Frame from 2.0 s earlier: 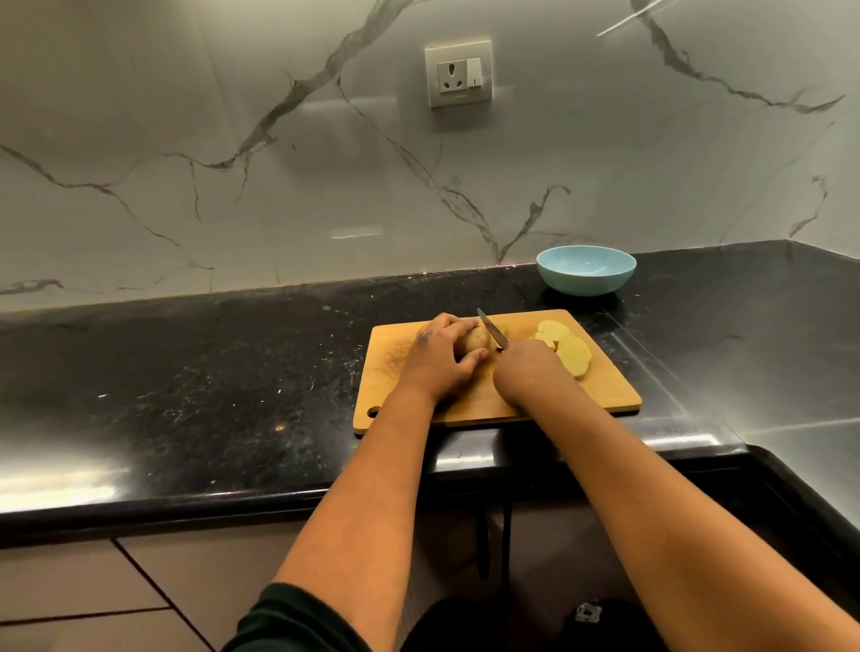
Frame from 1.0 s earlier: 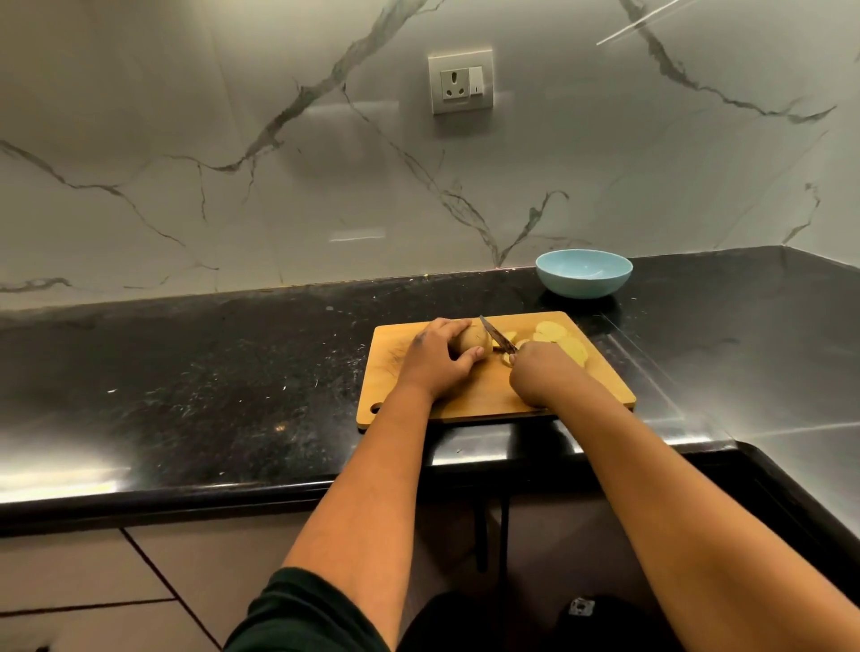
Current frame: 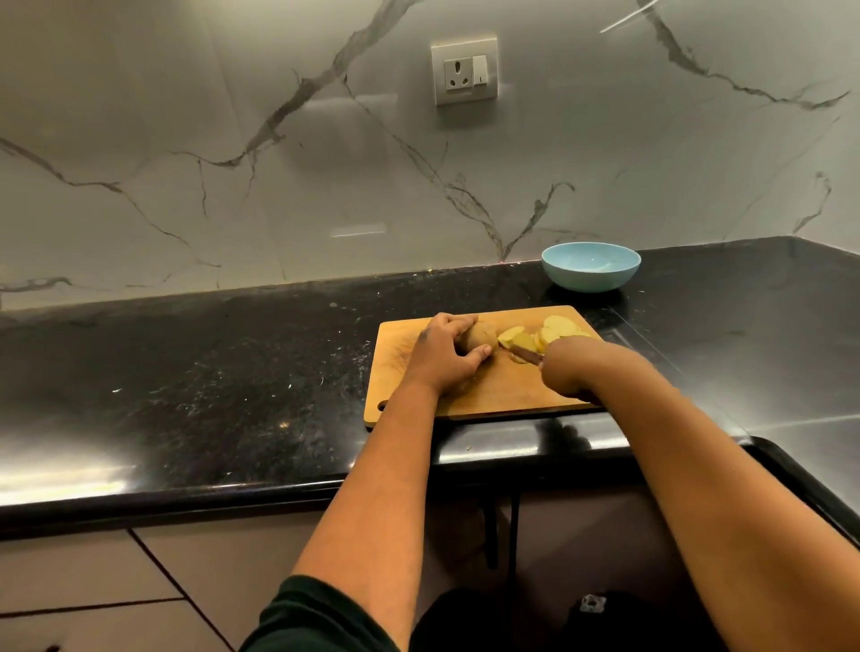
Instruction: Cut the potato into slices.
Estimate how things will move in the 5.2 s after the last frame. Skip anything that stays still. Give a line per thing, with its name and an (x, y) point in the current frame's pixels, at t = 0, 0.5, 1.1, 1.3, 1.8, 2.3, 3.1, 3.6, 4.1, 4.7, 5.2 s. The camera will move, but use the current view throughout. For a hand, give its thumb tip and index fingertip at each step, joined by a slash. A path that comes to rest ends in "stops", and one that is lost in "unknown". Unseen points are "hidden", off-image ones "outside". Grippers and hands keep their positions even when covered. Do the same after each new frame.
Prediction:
small knife with red handle: (532, 356) (505, 339) (517, 359) (530, 331) (507, 343) (490, 328) (498, 355) (512, 329) (504, 343) (496, 355) (502, 341)
right hand: (560, 368)/(556, 359) (516, 368)/(516, 364) (549, 377)/(546, 365) (557, 358)/(558, 361) (515, 370)/(511, 362) (500, 367)/(503, 356) (523, 384)/(519, 353) (528, 355)/(524, 341) (521, 362)/(516, 332) (510, 367)/(507, 363) (518, 356)/(510, 330)

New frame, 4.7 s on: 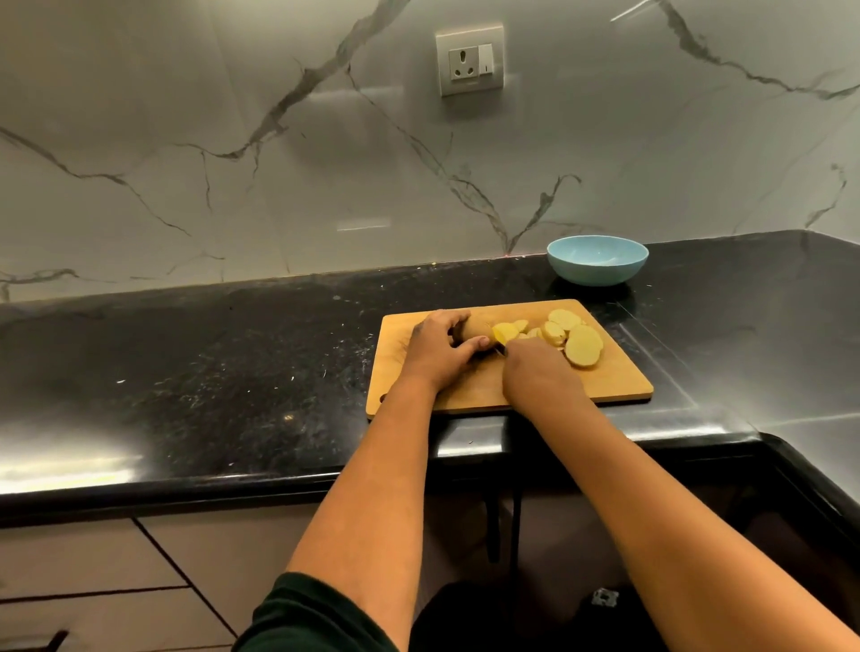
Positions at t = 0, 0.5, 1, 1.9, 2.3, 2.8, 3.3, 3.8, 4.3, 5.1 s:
small knife with red handle: (500, 348) (506, 334) (487, 319) (536, 330) (528, 335) (504, 335) (500, 333) (494, 327) (487, 332) (503, 353)
right hand: (514, 360)/(511, 357) (522, 349)/(514, 323) (500, 332)/(498, 333) (553, 340)/(550, 329) (549, 354)/(537, 338) (518, 350)/(516, 326) (519, 354)/(510, 325) (504, 342)/(501, 334) (501, 348)/(498, 343) (523, 369)/(517, 355)

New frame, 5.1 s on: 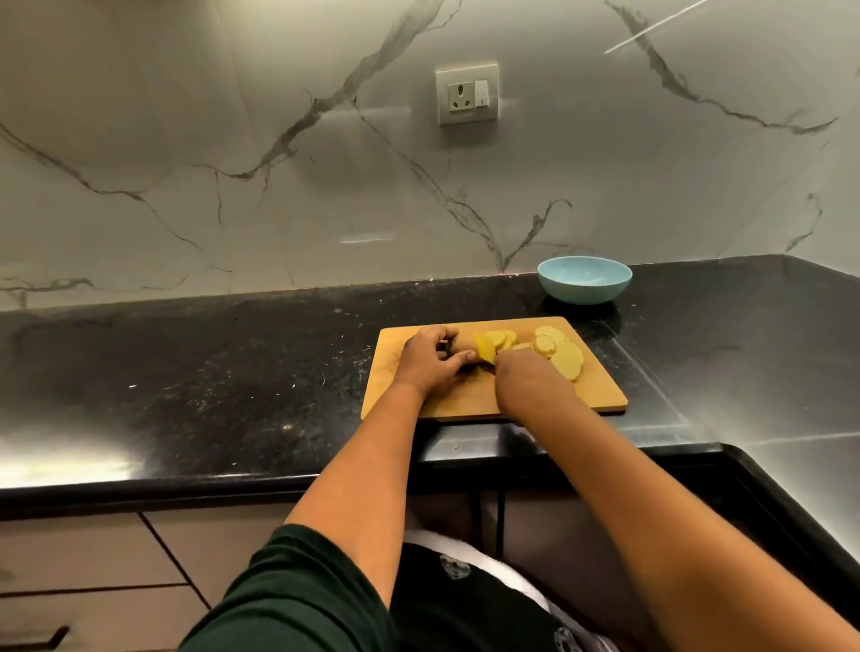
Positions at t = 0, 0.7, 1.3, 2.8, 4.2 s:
small knife with red handle: (489, 366) (484, 351) (475, 335) (483, 355) (515, 344)
right hand: (507, 381)/(503, 368) (498, 367)/(491, 345) (482, 352)/(482, 350) (492, 374)/(494, 376) (533, 362)/(530, 367)

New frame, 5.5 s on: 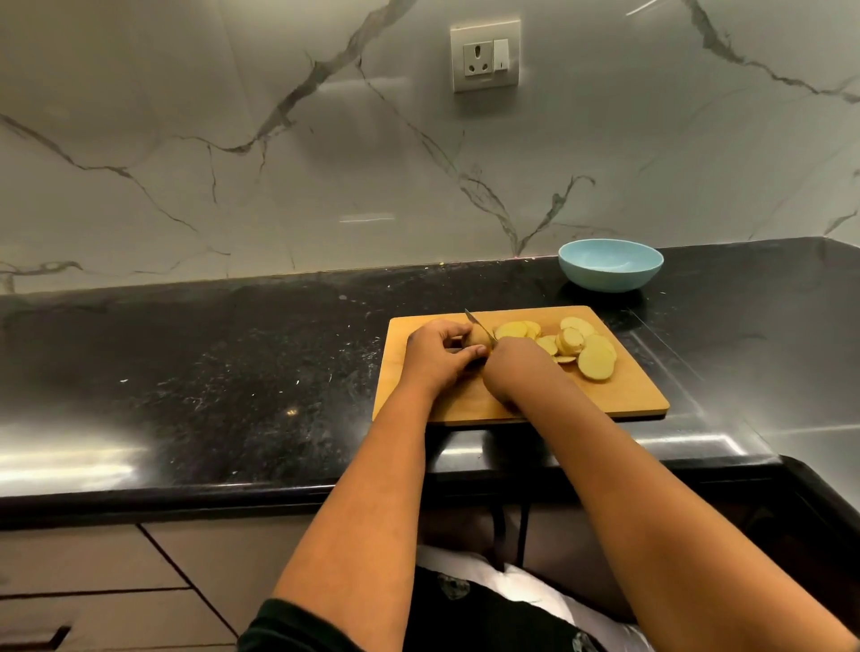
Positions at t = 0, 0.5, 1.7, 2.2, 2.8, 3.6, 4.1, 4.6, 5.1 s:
small knife with red handle: (486, 333) (491, 353) (509, 341) (498, 342) (519, 359) (506, 347) (492, 346) (479, 343) (518, 350)
left hand: (480, 349)/(467, 323) (482, 348)/(468, 324) (483, 348)/(468, 320) (485, 349)/(466, 325) (491, 349)/(474, 322) (466, 325)/(463, 315) (464, 325)/(458, 318) (472, 331)/(466, 324) (462, 331)/(459, 322)
right hand: (500, 377)/(502, 360) (505, 392)/(506, 377) (516, 355)/(524, 370) (506, 370)/(506, 369) (531, 370)/(540, 382) (519, 357)/(514, 340) (507, 363)/(502, 331) (490, 352)/(484, 354) (534, 361)/(527, 339)

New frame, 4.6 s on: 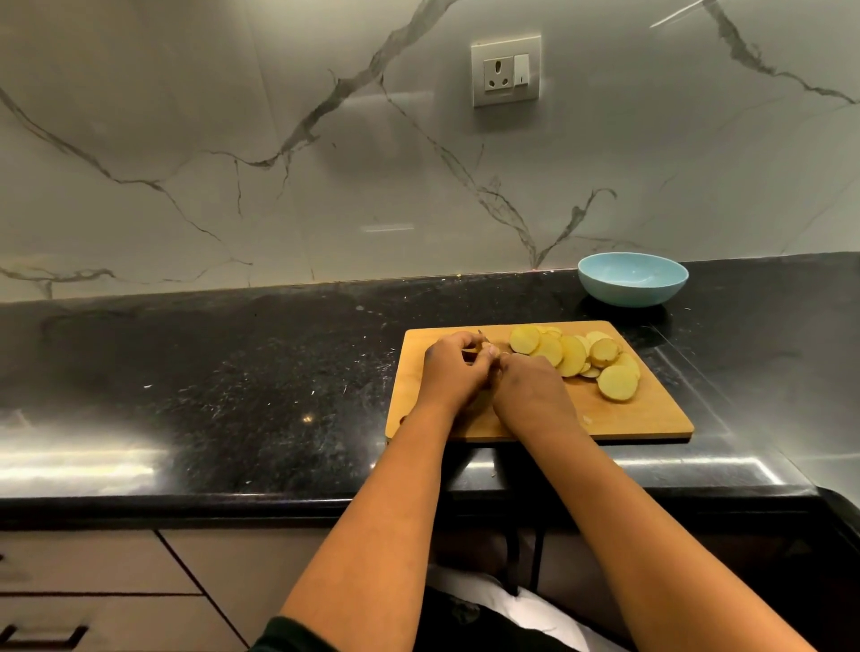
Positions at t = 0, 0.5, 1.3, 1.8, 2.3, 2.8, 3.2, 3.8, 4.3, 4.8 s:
small knife with red handle: (494, 358) (534, 366) (502, 363) (501, 371) (501, 357) (491, 347) (496, 369) (534, 388) (509, 361) (503, 357)
right hand: (505, 367)/(499, 369) (550, 378)/(543, 355) (520, 391)/(517, 344) (508, 382)/(502, 375) (510, 381)/(508, 347) (500, 362)/(499, 336) (502, 385)/(502, 381) (553, 392)/(542, 373) (526, 375)/(520, 350) (520, 376)/(516, 337)

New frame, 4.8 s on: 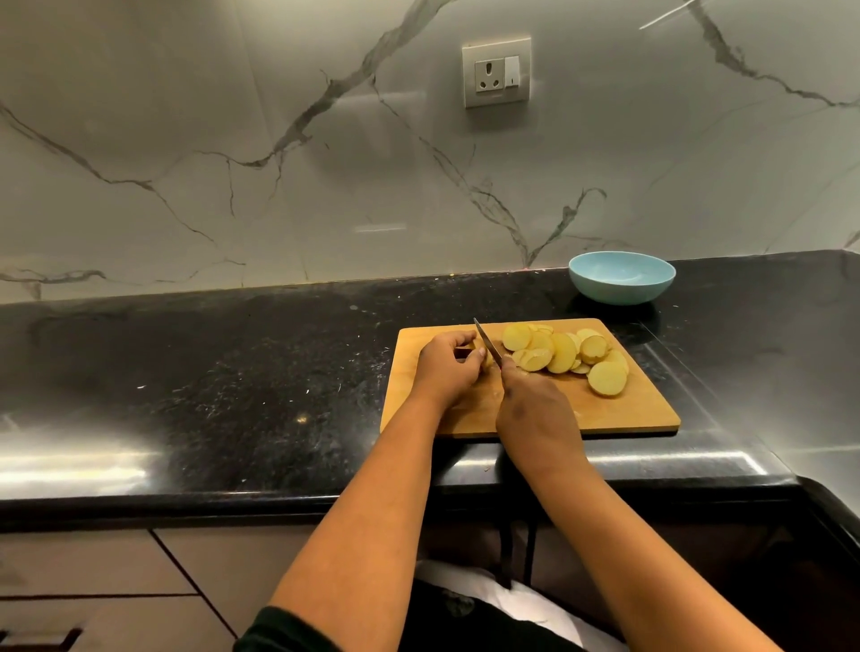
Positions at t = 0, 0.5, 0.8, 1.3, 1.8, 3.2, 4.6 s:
left hand: (480, 348)/(472, 330) (480, 352)/(472, 335) (478, 351)/(475, 333) (476, 342)/(472, 328) (478, 344)/(473, 331) (474, 342)/(471, 327) (476, 345)/(484, 360)
right hand: (512, 373)/(509, 334) (506, 384)/(500, 384) (531, 374)/(519, 360) (508, 376)/(510, 340) (504, 364)/(501, 327) (515, 373)/(514, 380) (501, 375)/(498, 381)

